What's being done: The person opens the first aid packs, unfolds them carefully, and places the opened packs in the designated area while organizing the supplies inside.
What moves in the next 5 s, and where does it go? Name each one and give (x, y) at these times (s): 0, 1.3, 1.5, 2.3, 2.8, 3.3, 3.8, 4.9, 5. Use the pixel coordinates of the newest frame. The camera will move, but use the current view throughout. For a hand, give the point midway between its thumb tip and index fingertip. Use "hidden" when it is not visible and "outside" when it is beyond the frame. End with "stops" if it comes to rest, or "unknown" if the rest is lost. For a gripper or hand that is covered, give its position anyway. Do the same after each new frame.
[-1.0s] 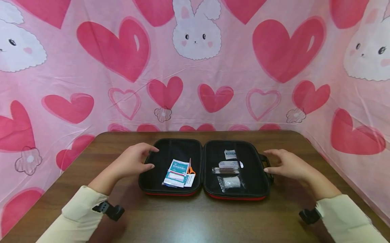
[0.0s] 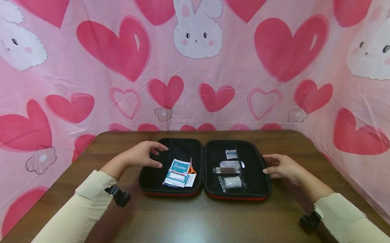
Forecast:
teal and white sachet: (177, 173) (177, 173) (176, 171) (159, 160) (153, 152) (154, 149) (156, 149) (166, 148) (167, 148)
left hand: (163, 159) (173, 172) (171, 168) (153, 159) (140, 149) (140, 146) (144, 145) (156, 144) (157, 144)

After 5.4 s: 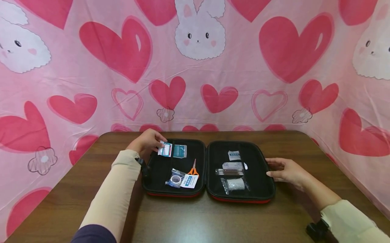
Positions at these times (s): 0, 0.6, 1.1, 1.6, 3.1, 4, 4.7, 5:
teal and white sachet: (173, 151) (179, 150) (183, 151) (182, 152) (186, 153) stops
tape roll in clear wrapper: (175, 180) (175, 180) (175, 180) (175, 180) (175, 180) (176, 180) (172, 176) (166, 172)
left hand: (164, 145) (168, 146) (170, 148) (170, 148) (168, 149) (178, 176) (174, 177) (167, 174)

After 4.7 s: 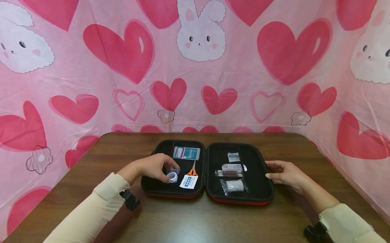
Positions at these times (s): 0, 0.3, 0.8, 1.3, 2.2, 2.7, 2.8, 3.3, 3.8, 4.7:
tape roll in clear wrapper: (172, 176) (166, 172) (160, 166) (159, 164) (160, 160) (161, 163) (163, 162) (168, 161) (174, 163) (182, 162)
left hand: (174, 177) (168, 174) (161, 167) (162, 166) (159, 161) (161, 163) (162, 162) (167, 164) (168, 165) (172, 164)

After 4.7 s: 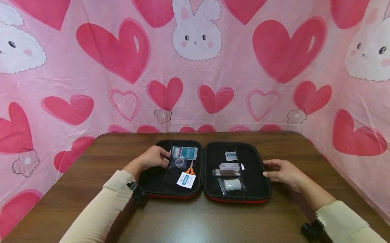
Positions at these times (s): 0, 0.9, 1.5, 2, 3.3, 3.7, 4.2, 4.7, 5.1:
small white and blue wipe packet: (186, 180) (186, 180) (186, 180) (187, 181) (175, 174) (163, 174) (152, 172) (157, 175) (159, 177)
left hand: (169, 164) (166, 161) (178, 171) (185, 180) (173, 170) (160, 169) (150, 167) (155, 171) (157, 172)

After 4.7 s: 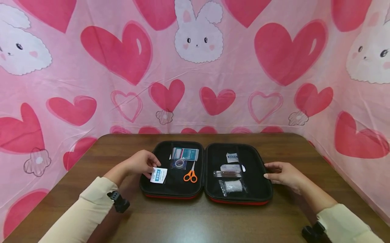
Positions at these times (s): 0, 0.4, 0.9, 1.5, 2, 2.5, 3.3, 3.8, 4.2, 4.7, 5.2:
small white and blue wipe packet: (158, 175) (161, 177) (164, 177) (166, 176) (168, 174) (173, 176) stops
left hand: (156, 171) (158, 173) (161, 172) (163, 171) (165, 170) (168, 170) (170, 170) (169, 169) (167, 166) (177, 165) (192, 171)

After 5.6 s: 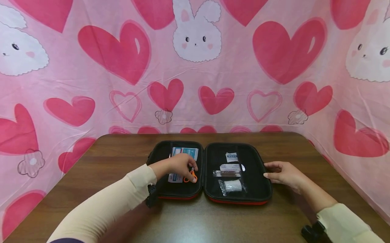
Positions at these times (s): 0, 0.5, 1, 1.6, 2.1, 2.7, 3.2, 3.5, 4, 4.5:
orange-handled scissors: (191, 175) (190, 178) (187, 173) (180, 167) (165, 171) (150, 177) (148, 179) (147, 178) (157, 182) (166, 185)
left hand: (197, 178) (192, 185) (185, 176) (176, 166) (161, 166) (144, 172) (143, 174) (142, 174) (152, 177) (160, 183)

